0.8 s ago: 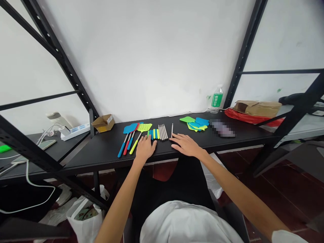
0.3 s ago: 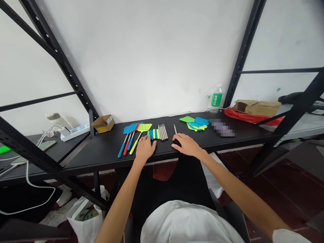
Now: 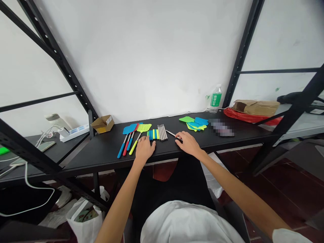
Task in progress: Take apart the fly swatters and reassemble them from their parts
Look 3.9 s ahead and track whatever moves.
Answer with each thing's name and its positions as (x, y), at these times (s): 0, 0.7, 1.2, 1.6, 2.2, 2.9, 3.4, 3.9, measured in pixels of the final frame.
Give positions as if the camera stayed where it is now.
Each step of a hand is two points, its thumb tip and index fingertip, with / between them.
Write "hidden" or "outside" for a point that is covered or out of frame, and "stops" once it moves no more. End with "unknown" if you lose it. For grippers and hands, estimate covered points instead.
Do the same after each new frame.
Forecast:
silver metal rod: (173, 134) (179, 128) (180, 129) (180, 129) (179, 129) (178, 128) (179, 125) (179, 125)
green swatter handle grip: hidden hidden hidden (149, 141) (149, 140) (150, 140) (160, 142) (166, 142)
left hand: (154, 141)/(150, 137) (151, 142)/(148, 136) (152, 143)/(146, 134) (151, 142)/(148, 139) (151, 143)/(148, 140) (151, 142)/(149, 137) (162, 142)/(161, 138) (165, 145)/(169, 142)
right hand: (177, 140)/(177, 138) (184, 134)/(182, 134) (184, 133)/(181, 130) (182, 133)/(181, 130) (181, 134)/(180, 130) (181, 133)/(180, 137) (182, 130)/(184, 138) (184, 131)/(182, 136)

